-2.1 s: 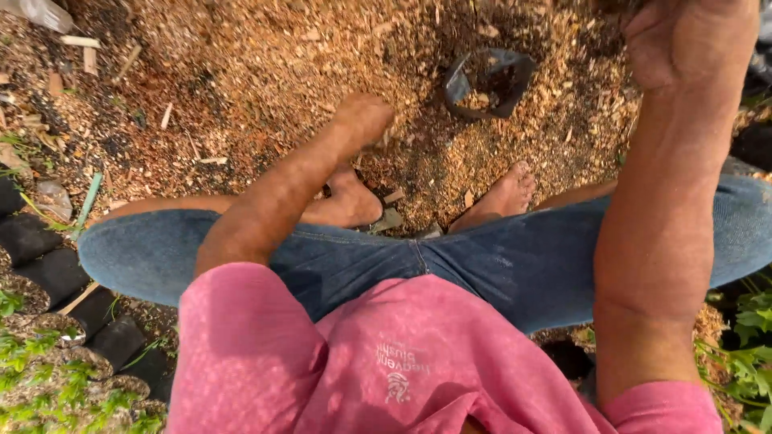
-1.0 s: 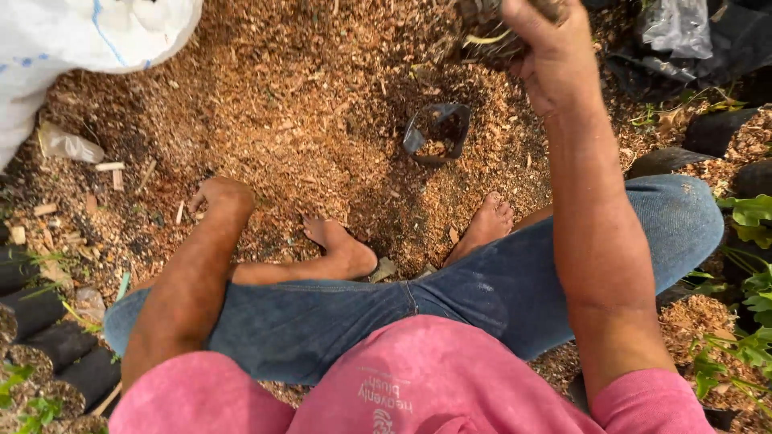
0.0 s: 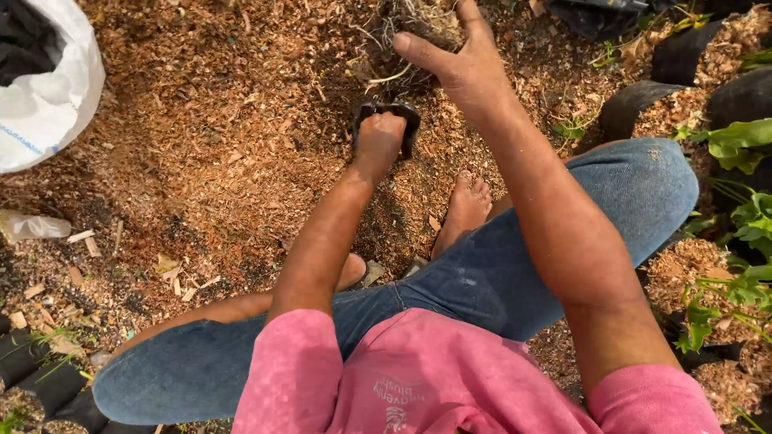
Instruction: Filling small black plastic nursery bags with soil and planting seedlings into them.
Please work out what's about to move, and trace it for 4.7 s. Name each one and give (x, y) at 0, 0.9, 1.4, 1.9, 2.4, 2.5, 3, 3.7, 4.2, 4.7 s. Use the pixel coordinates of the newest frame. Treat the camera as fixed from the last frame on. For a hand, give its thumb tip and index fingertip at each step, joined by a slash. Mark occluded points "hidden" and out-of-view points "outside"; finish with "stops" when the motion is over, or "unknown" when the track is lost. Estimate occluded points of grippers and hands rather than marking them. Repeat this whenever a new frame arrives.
green leafy seedling with root ball: (416, 34) (352, 131) (374, 111) (377, 111) (403, 141) (412, 157) (395, 95) (392, 124) (409, 142) (411, 153)
small black plastic nursery bag: (388, 128) (379, 148) (393, 134) (389, 136) (389, 129) (386, 127) (399, 131) (395, 137) (383, 127) (385, 130)
left hand: (401, 134)/(400, 130) (346, 118)/(367, 112) (377, 128)/(360, 151) (356, 129)/(352, 112) (401, 139)/(401, 136) (400, 156)/(401, 148) (385, 138)/(383, 111) (391, 129)/(392, 117) (275, 61)/(263, 33) (243, 35)/(199, 6)
right hand: (403, 41)/outside (393, 152)/(375, 99) (415, 130)/(411, 112) (416, 119)/(414, 108) (405, 116)/(405, 102) (407, 118)/(401, 109) (420, 135)/(426, 127) (399, 125)/(399, 115) (403, 135)/(400, 125) (405, 138)/(403, 130)

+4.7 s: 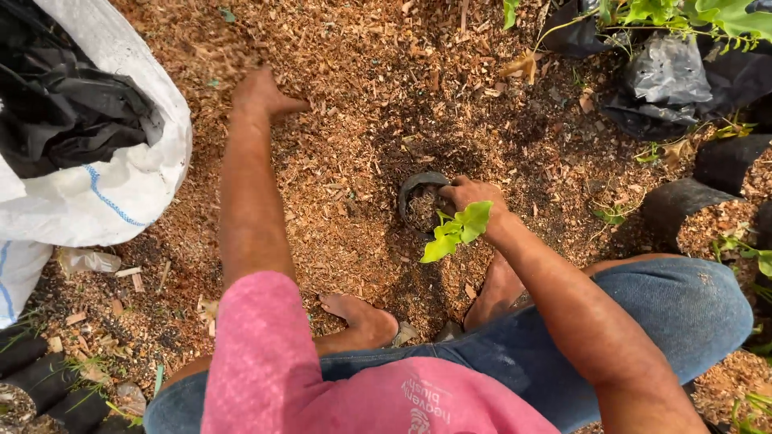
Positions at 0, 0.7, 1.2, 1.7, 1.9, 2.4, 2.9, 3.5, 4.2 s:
green leafy seedling with root ball: (451, 227) (448, 224) (435, 209) (441, 255) (446, 251) (438, 249) (457, 194) (456, 170) (427, 201)
small black plastic nursery bag: (427, 201) (426, 206) (432, 190) (428, 213) (433, 214) (430, 220) (436, 225) (444, 205) (442, 211)
left hand: (310, 114)/(273, 85) (346, 180)/(306, 160) (435, 199)/(418, 185) (406, 217)/(397, 197) (405, 211)/(406, 186) (366, 233)/(354, 205) (433, 239)/(390, 209) (416, 213)/(425, 181) (434, 217)/(431, 188)
right hand: (447, 212)/(444, 203) (454, 207)/(450, 200) (457, 197)/(459, 194) (457, 196)/(459, 194) (460, 228)/(456, 189) (454, 238)/(444, 204) (446, 221)/(449, 209) (454, 217)/(467, 186) (463, 212)/(464, 194)

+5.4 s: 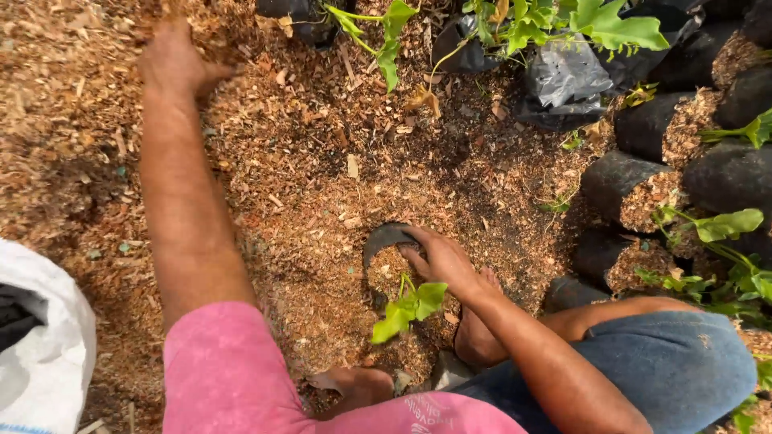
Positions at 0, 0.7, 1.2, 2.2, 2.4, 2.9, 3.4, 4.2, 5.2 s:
green leafy seedling with root ball: (408, 304) (393, 274) (406, 286) (411, 233) (404, 248) (404, 232) (396, 251) (408, 267) (400, 249)
small black plastic nursery bag: (396, 263) (400, 260) (414, 283) (400, 272) (401, 271) (407, 260) (398, 275) (411, 267) (415, 264)
left hand: (239, 69)/(194, 22) (347, 263)/(326, 227) (425, 283)/(413, 265) (387, 294)/(373, 259) (387, 270)/(380, 242) (412, 275)/(381, 249) (378, 292)/(374, 270) (395, 294)/(389, 269) (415, 270)/(376, 237)
right hand: (404, 248)/(398, 227) (427, 251)/(411, 234) (426, 247)/(416, 240) (403, 263)/(411, 227) (406, 281)/(414, 232) (424, 253)/(421, 252) (414, 287)/(425, 280) (432, 259)/(427, 230) (431, 267)/(437, 279)

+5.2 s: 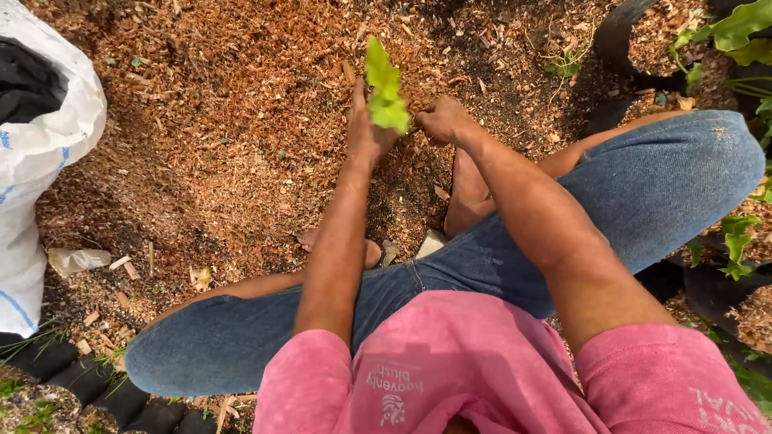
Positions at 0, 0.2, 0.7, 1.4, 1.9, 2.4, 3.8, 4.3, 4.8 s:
green leafy seedling with root ball: (387, 94) (387, 109) (395, 119) (387, 126) (396, 105) (392, 88) (397, 97) (397, 101) (395, 103)
small black plastic nursery bag: (403, 113) (401, 116) (393, 97) (397, 102) (400, 109) stops
left hand: (404, 123)/(365, 80) (386, 103)/(345, 71) (405, 122)/(381, 77) (391, 116)/(365, 93) (399, 93)/(369, 69) (377, 105)/(381, 87) (378, 115)/(379, 105) (340, 139)/(338, 119) (378, 99)/(376, 78)
right hand: (419, 118)/(423, 127) (411, 110)/(411, 116) (410, 114)/(409, 118) (415, 95)/(421, 90) (415, 106)/(423, 113) (412, 107)/(424, 87) (408, 117)/(417, 85) (413, 115)/(417, 93) (417, 108)/(420, 93)

